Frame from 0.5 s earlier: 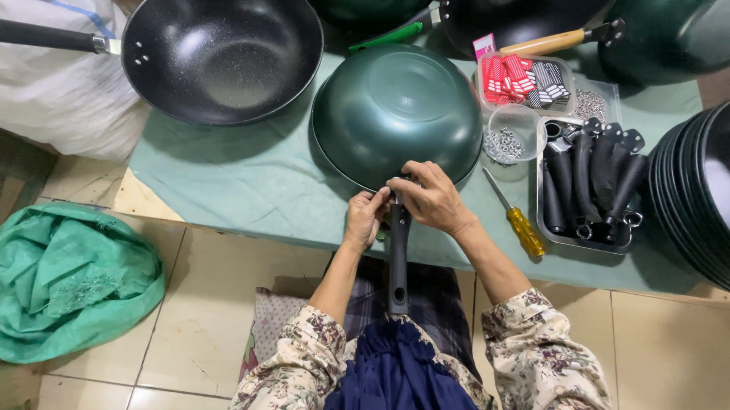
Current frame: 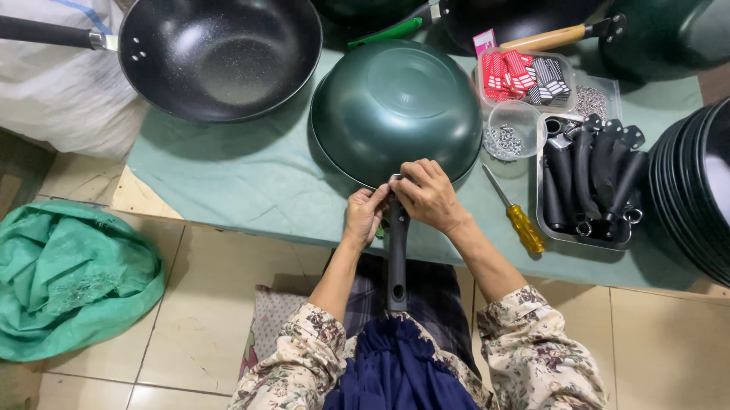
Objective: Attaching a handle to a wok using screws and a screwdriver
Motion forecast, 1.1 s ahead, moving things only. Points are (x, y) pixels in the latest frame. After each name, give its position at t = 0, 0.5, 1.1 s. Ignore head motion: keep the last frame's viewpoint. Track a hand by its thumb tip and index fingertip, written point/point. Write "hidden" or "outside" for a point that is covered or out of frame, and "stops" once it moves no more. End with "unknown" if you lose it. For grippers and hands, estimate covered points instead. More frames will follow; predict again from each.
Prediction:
right hand: (395, 183)/(401, 187) (414, 187)/(411, 185) (400, 204)/(412, 209)

